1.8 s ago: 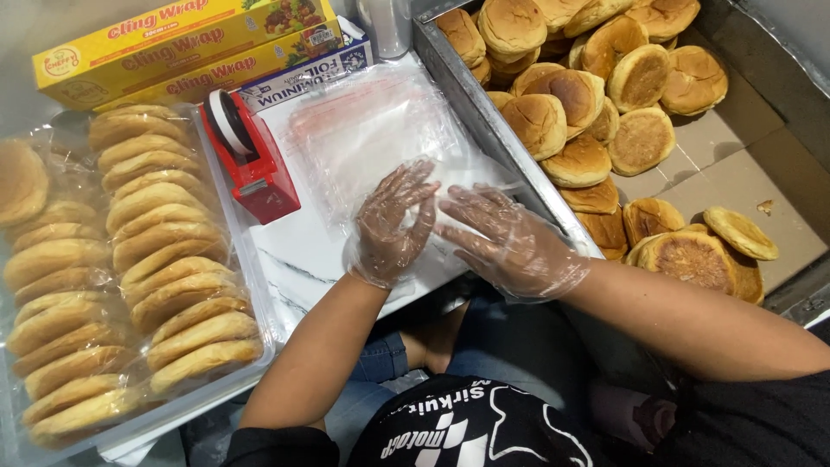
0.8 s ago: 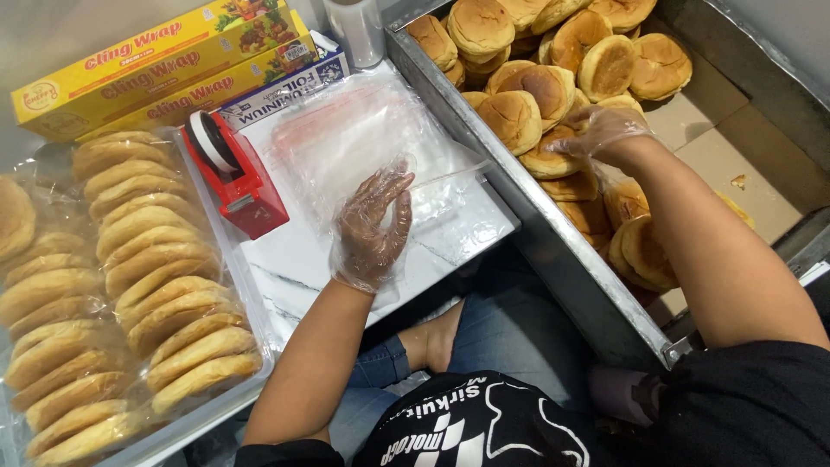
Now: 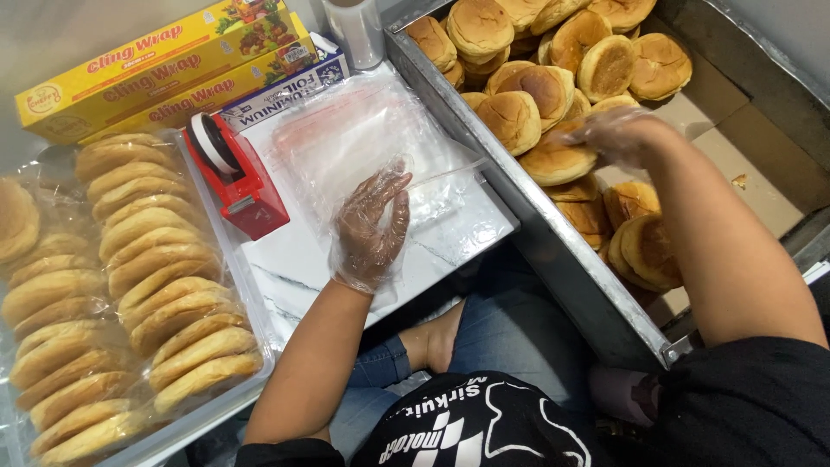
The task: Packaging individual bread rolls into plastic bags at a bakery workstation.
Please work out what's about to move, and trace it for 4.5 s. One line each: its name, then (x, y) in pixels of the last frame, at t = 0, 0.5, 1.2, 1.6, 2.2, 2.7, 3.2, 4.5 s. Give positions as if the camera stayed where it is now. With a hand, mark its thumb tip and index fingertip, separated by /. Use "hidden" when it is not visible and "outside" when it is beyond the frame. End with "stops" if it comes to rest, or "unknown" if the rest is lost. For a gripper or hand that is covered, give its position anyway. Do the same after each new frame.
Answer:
golden round bread roll: (559, 156) (556, 183) (452, 188) (442, 169) (440, 171) (440, 167) (441, 191) (433, 211)
clear plastic bag: (428, 191) (427, 186) (426, 197) (429, 192) (427, 186) (428, 186) (433, 207) (434, 227)
left hand: (406, 193)/(412, 177) (403, 190)/(402, 165) (426, 209)/(436, 172) (463, 231)/(474, 193) (441, 198)/(382, 160) (393, 183)/(354, 133) (402, 214)/(376, 154) (419, 245)/(407, 182)
right hand: (561, 144)/(577, 133) (565, 155)/(558, 128) (474, 189)/(474, 167) (470, 189)/(473, 158) (464, 191)/(472, 141) (468, 183)/(476, 136) (469, 200)/(469, 165) (466, 203)/(479, 180)

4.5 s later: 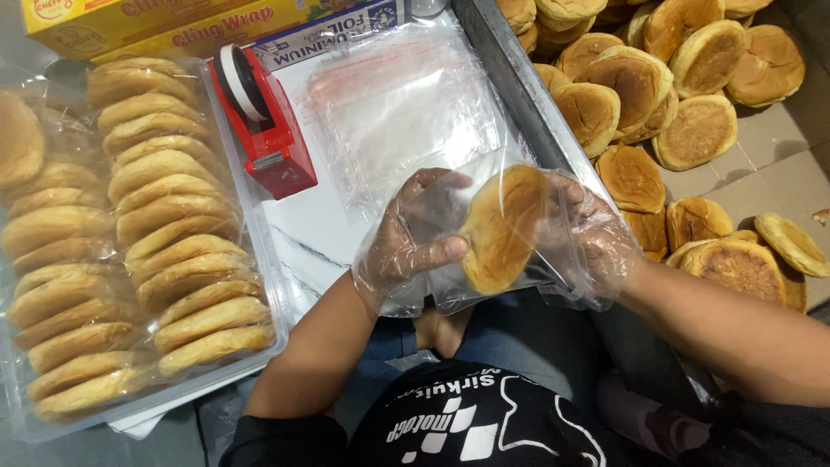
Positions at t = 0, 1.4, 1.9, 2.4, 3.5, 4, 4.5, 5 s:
golden round bread roll: (506, 227) (501, 239) (500, 222) (524, 223) (523, 194) (510, 186) (518, 190) (512, 203)
clear plastic bag: (490, 233) (489, 243) (488, 228) (504, 246) (511, 203) (507, 195) (514, 212) (507, 218)
left hand: (471, 253)/(468, 176) (456, 260)/(467, 193) (462, 230)/(463, 165) (443, 214)/(471, 196) (501, 201)/(473, 158) (479, 184)/(487, 174) (489, 218)/(485, 189) (480, 201)/(467, 225)
right hand: (534, 213)/(551, 185) (533, 200)/(540, 174) (536, 190)/(540, 167) (525, 168)/(529, 147) (558, 161)/(554, 142) (532, 194)/(531, 162) (562, 202)/(504, 168) (558, 194)/(528, 171)

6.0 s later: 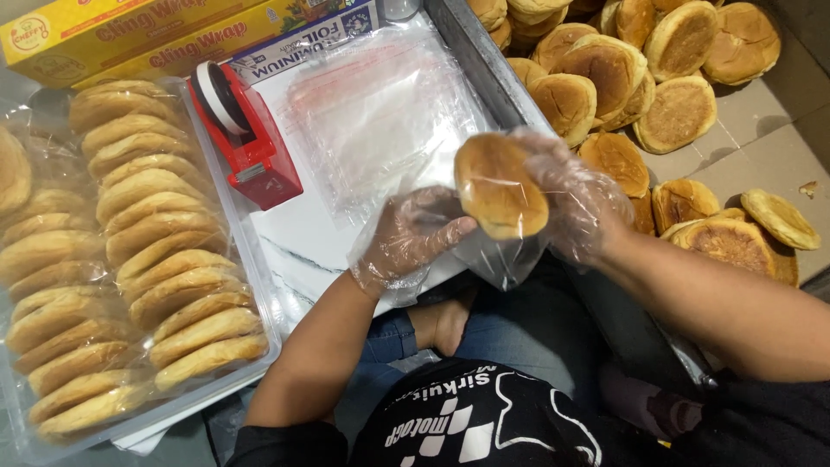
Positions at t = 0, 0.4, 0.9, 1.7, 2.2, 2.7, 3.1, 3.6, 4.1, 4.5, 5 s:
golden round bread roll: (501, 185) (504, 155) (500, 161) (484, 182) (467, 180) (463, 177) (462, 156) (458, 165) (444, 187) (416, 157) (479, 181)
clear plastic bag: (495, 208) (499, 168) (493, 172) (488, 186) (474, 181) (471, 183) (470, 170) (465, 171) (461, 179) (434, 138) (485, 160)
left hand: (470, 221)/(474, 215) (464, 211)/(473, 178) (468, 214)/(470, 179) (469, 181)/(464, 161) (455, 173)/(460, 153) (452, 180)/(438, 145) (429, 153)/(440, 127) (435, 177)/(449, 142) (449, 175)/(468, 151) (401, 165)/(404, 130) (418, 189)/(400, 113)
right hand: (535, 143)/(519, 123) (539, 163)/(544, 115) (545, 178)/(547, 125) (513, 172)/(524, 147) (512, 175)/(502, 163) (497, 191)/(503, 146) (515, 155)/(509, 137) (519, 173)/(528, 169) (506, 186)/(518, 174) (542, 143)/(529, 126) (546, 153)/(517, 128)

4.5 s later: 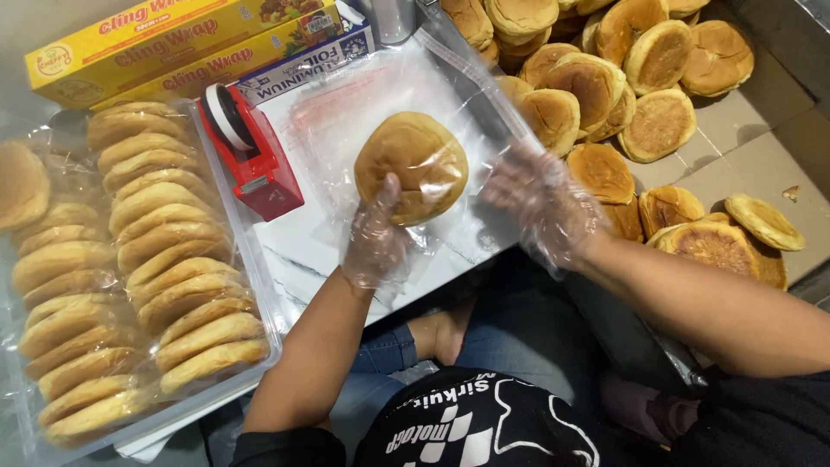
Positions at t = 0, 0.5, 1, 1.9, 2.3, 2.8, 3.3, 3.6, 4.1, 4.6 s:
golden round bread roll: (411, 167) (471, 188) (462, 202) (446, 215) (438, 226) (439, 232) (437, 232) (442, 237) (450, 212) (451, 187)
clear plastic bag: (428, 149) (477, 169) (462, 197) (446, 201) (442, 209) (441, 212) (442, 212) (445, 219) (449, 203) (450, 181)
left hand: (397, 174)/(400, 143) (414, 196)/(397, 127) (401, 162)/(418, 166) (384, 169)/(391, 191) (377, 182)/(378, 210) (389, 188)/(375, 219) (399, 197)/(379, 226) (408, 199)/(390, 228) (389, 181)/(348, 154) (449, 194)/(439, 159)
right hand: (528, 152)/(518, 138) (534, 162)/(507, 139) (492, 167)/(483, 159) (480, 190)/(490, 198) (481, 197)/(488, 210) (474, 219)/(489, 222) (457, 280)/(451, 255) (468, 263)/(445, 232) (476, 221)/(470, 187) (473, 206)/(468, 174)

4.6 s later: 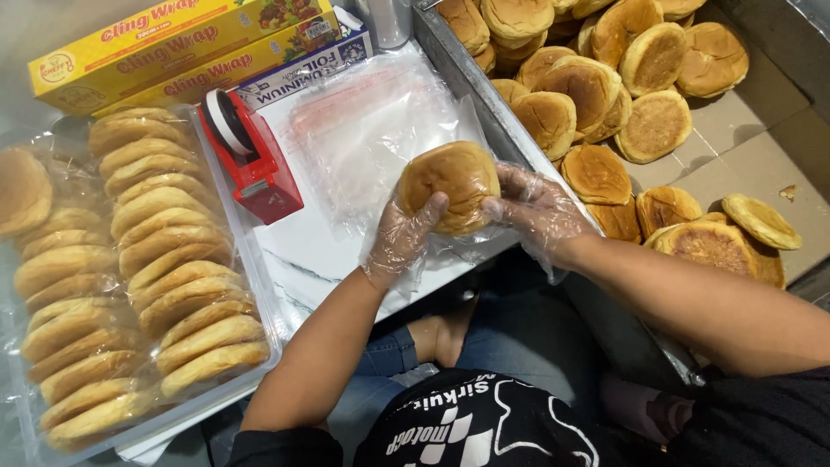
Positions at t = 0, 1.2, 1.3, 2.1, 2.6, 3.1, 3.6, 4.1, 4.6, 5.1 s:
golden round bread roll: (449, 188) (473, 225) (473, 225) (440, 192) (424, 174) (474, 223) (471, 212) (393, 177) (158, 238) (105, 151)
clear plastic bag: (447, 182) (469, 221) (469, 221) (440, 186) (427, 175) (473, 222) (471, 212) (395, 176) (163, 231) (111, 147)
left hand: (447, 194)/(437, 160) (463, 207)/(462, 178) (464, 208)/(462, 180) (447, 183)/(430, 157) (429, 174)/(408, 150) (475, 220)/(461, 187) (464, 213)/(457, 181) (366, 184)/(361, 164) (111, 276)/(145, 244) (79, 176)/(119, 174)
right hand: (471, 207)/(466, 175) (506, 162)/(496, 161) (526, 151)/(515, 147) (461, 257)/(462, 228) (474, 217)/(486, 158) (497, 206)/(486, 175) (556, 142)/(531, 125) (557, 138)/(531, 124) (554, 139)/(528, 133) (547, 143)/(521, 142)

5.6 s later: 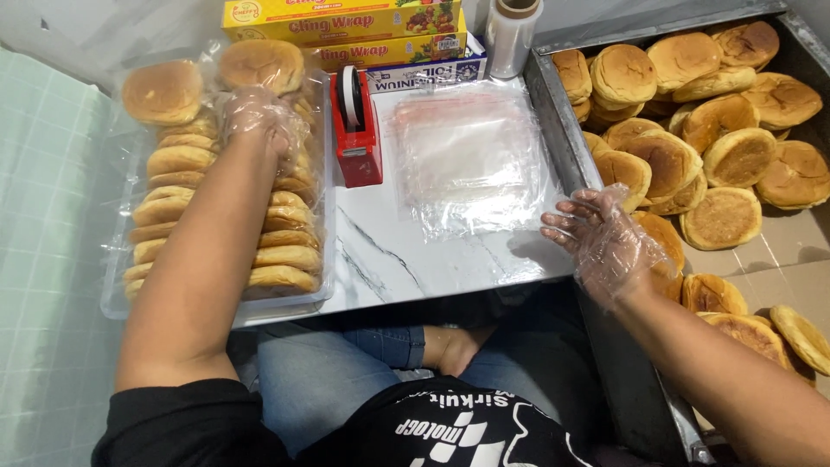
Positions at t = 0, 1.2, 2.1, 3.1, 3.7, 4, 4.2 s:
clear plastic bag: hidden (468, 158) (468, 158) (466, 158) (476, 168) (500, 190) (509, 192)
left hand: (261, 88)/(249, 97) (453, 220)/(423, 160) (486, 161)/(475, 163) (474, 174)/(487, 156) (517, 199)/(510, 200) (531, 237)/(527, 231) (525, 243)/(534, 212)
right hand: (608, 194)/(579, 199) (595, 199)/(569, 200) (575, 202)/(591, 234) (570, 208)/(578, 223) (596, 188)/(547, 193) (583, 197)/(551, 192) (567, 202)/(544, 193)

